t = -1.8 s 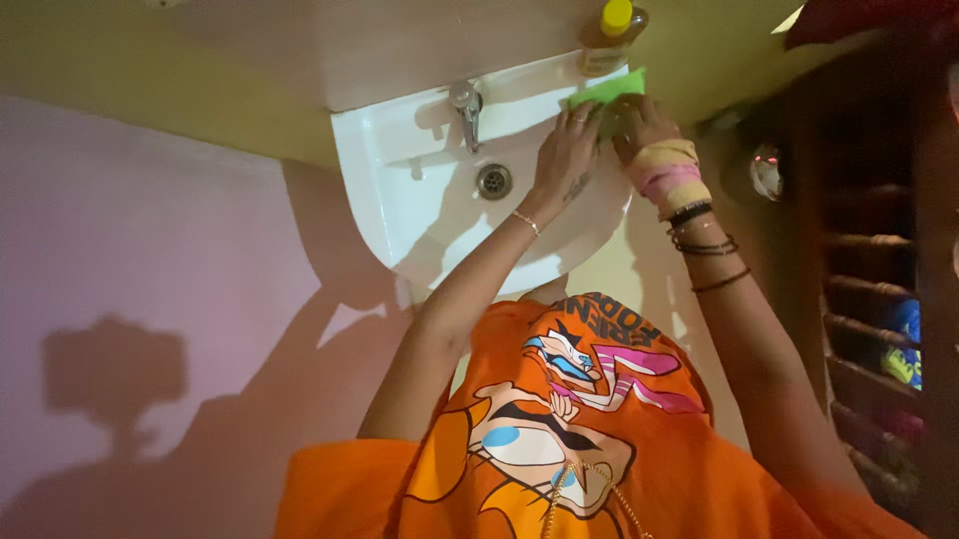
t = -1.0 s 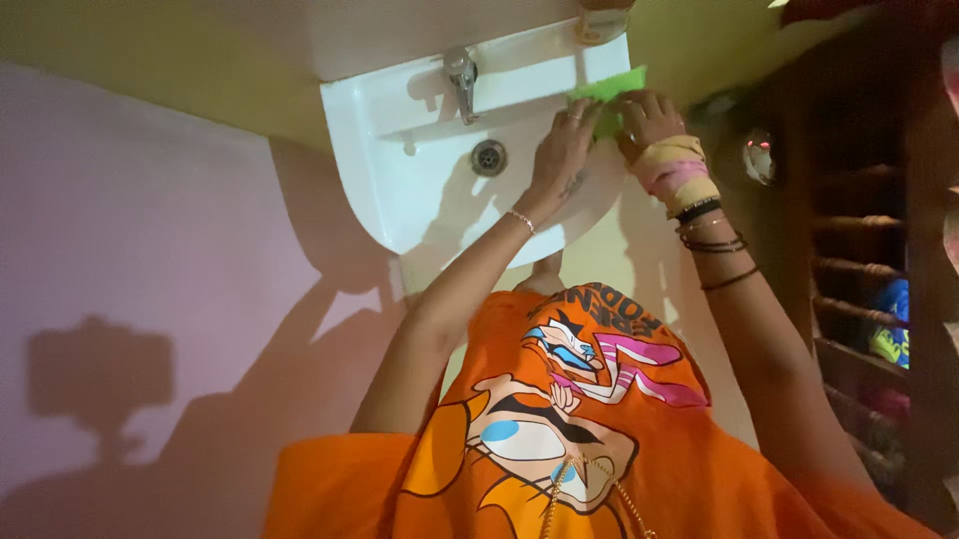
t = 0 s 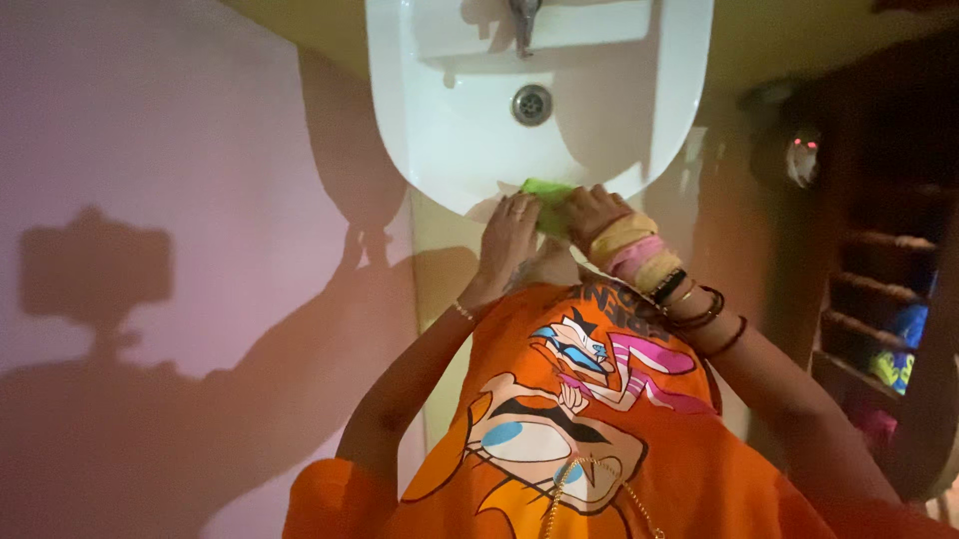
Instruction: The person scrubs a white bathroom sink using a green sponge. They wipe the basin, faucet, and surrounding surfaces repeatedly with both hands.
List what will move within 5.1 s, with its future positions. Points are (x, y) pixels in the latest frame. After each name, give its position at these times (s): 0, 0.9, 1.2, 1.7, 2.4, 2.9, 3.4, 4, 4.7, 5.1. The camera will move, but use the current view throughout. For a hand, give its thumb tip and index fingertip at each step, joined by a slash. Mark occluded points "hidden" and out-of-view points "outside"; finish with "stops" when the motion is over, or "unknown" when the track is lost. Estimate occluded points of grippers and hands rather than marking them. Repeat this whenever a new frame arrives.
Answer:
green sponge: (548, 198) (446, 150) (450, 124) (451, 145) (469, 64) (492, 4) outside outside outside outside
left hand: (535, 225)/(536, 200) (441, 177)/(440, 151) (440, 154)/(441, 129) (450, 189)/(442, 161) (469, 100)/(463, 73) (480, 44)/(474, 14) (524, 39)/outside (519, 25)/outside (539, 28)/outside (496, 42)/(483, 5)
right hand: (574, 232)/(562, 207) (470, 197)/(468, 173) (474, 184)/(469, 154) (481, 187)/(470, 162) (487, 126)/(476, 90) (496, 69)/(497, 25) (537, 48)/(548, 1) (535, 41)/outside (556, 42)/outside (516, 48)/(515, 6)

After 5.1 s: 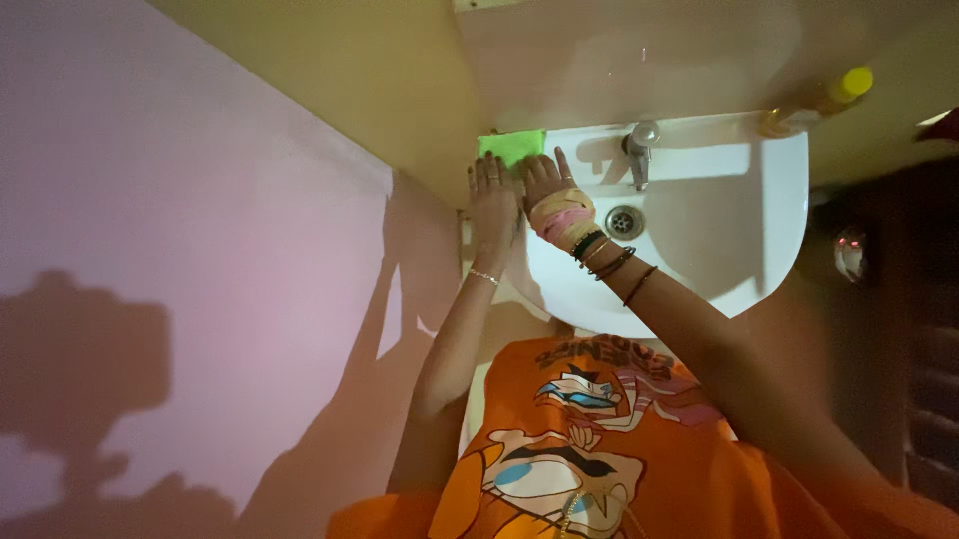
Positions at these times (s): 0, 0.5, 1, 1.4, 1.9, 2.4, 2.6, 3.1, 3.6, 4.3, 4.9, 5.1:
green sponge: (512, 150) (534, 159) (578, 143) (543, 143) (513, 171) (514, 144) (513, 152) (512, 153) (506, 212) (557, 133) (572, 152) (560, 147)
left hand: (510, 191)/(498, 161) (527, 192)/(521, 163) (567, 181)/(573, 153) (530, 182)/(540, 151) (509, 204)/(512, 176) (505, 180)/(513, 150) (501, 188)/(508, 158) (499, 200)/(509, 164) (504, 246)/(506, 217) (557, 167)/(559, 139) (564, 189)/(572, 161) (554, 184)/(558, 156)
right hand: (528, 201)/(527, 166) (549, 211)/(552, 174) (584, 196)/(587, 156) (558, 191)/(555, 154) (533, 214)/(526, 178) (529, 195)/(526, 155) (528, 202)/(528, 164) (527, 199)/(525, 164) (522, 254)/(520, 219) (563, 187)/(571, 147) (574, 201)/(581, 165) (566, 196)/(568, 159)

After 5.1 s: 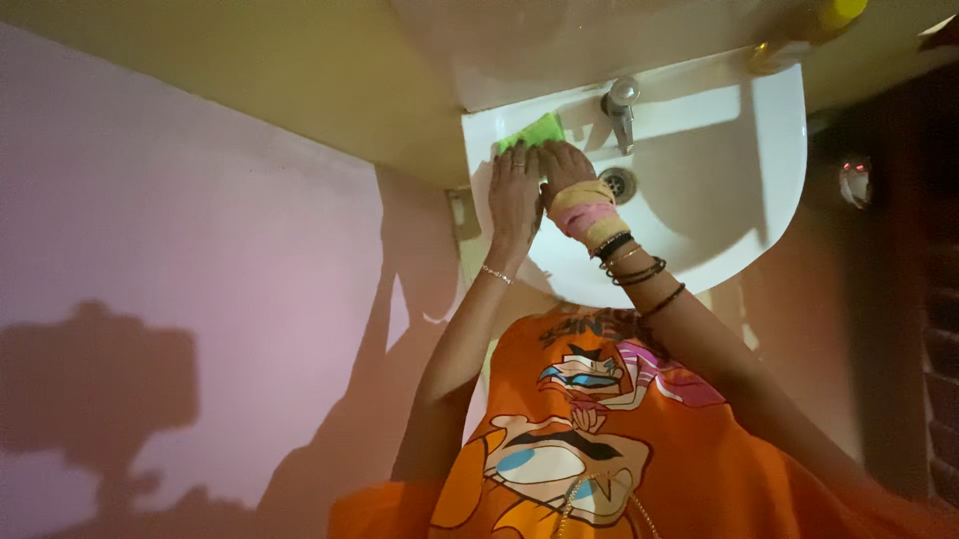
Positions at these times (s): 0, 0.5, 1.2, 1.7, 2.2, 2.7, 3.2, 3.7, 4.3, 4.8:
green sponge: (532, 136) (555, 120) (494, 133) (491, 158) (484, 152) (497, 219) (530, 221) (504, 198) (534, 215) (658, 188)
left hand: (531, 176)/(532, 146) (548, 156)/(552, 126) (501, 163)/(492, 140) (495, 191)/(488, 166) (467, 193)/(478, 163) (489, 252)/(494, 226) (530, 247)/(530, 224) (505, 216)/(504, 195) (538, 245)/(535, 220) (649, 221)/(656, 194)
right hand: (545, 186)/(542, 147) (561, 171)/(559, 125) (524, 173)/(516, 137) (514, 198)/(502, 163) (511, 188)/(496, 157) (525, 246)/(508, 226) (556, 249)/(541, 222) (528, 223)/(517, 202) (554, 257)/(549, 228) (669, 240)/(680, 205)

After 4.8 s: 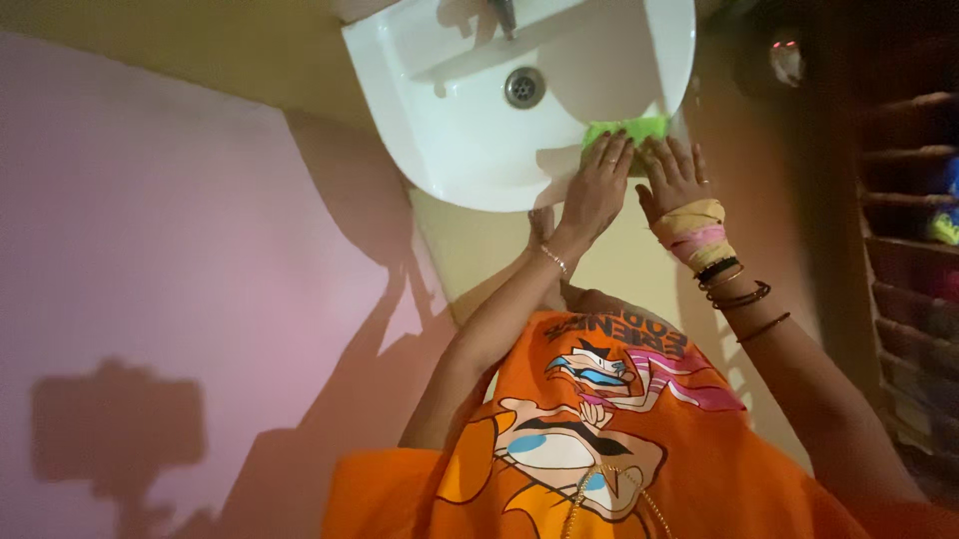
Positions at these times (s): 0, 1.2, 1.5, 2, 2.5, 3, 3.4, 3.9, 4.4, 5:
green sponge: (626, 136) (664, 31) (657, 32) (638, 139) (632, 90) (631, 93) (619, 68) (600, 49) (631, 51) (639, 90)
left hand: (619, 174)/(625, 143) (649, 85)/(661, 43) (649, 86)/(651, 45) (648, 183)/(634, 150) (630, 147)/(625, 108) (631, 139)/(628, 101) (617, 113)/(619, 75) (602, 97)/(598, 58) (632, 96)/(629, 60) (636, 148)/(628, 106)
right hand: (640, 193)/(650, 154) (675, 99)/(679, 50) (671, 83)/(674, 36) (660, 187)/(657, 154) (658, 142)/(644, 102) (657, 144)/(657, 106) (638, 125)/(642, 78) (623, 110)/(621, 71) (654, 113)/(651, 62) (648, 153)/(647, 105)

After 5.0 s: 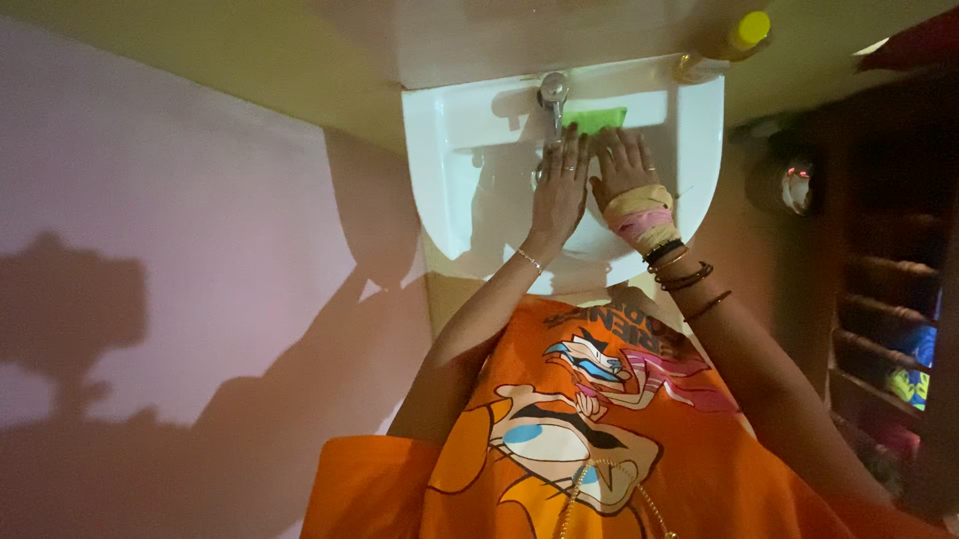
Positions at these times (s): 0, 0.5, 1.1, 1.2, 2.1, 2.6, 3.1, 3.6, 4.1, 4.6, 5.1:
green sponge: (593, 123) (539, 132) (493, 114) (488, 116) (516, 104) (474, 144) (474, 172) (471, 112) (480, 219) (485, 240) (510, 252)
left hand: (585, 176)/(581, 135) (541, 164)/(540, 126) (485, 146)/(485, 112) (480, 151)/(480, 117) (502, 143)/(511, 111) (454, 189)/(466, 151) (456, 206)/(468, 171) (454, 152)/(466, 117) (472, 253)/(475, 221) (481, 268)/(485, 239) (512, 283)/(510, 256)
right hand: (594, 182)/(599, 138) (554, 210)/(554, 168) (519, 173)/(515, 129) (514, 172)/(509, 128) (522, 171)/(522, 126) (495, 195)/(489, 154) (497, 217)/(487, 181) (492, 163)/(491, 122) (512, 253)/(492, 226) (516, 271)/(500, 246) (547, 285)/(528, 264)

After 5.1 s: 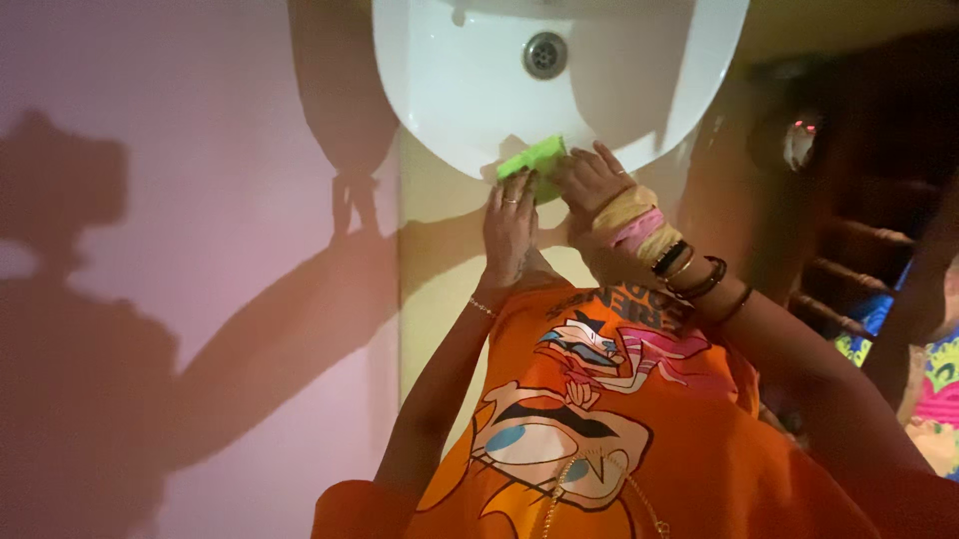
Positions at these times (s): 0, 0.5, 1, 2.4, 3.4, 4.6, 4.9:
green sponge: (535, 162) (594, 124) (635, 37) (630, 84) (539, 142) outside outside
left hand: (535, 198)/(534, 167) (583, 171)/(587, 136) (627, 88)/(625, 50) (605, 119)/(620, 93) (526, 176)/(532, 148) (513, 39)/(508, 2) outside
right hand: (574, 198)/(556, 174) (616, 171)/(610, 138) (648, 88)/(658, 49) (636, 133)/(644, 90) (565, 188)/(562, 160) (536, 63)/(537, 9) (538, 27)/outside

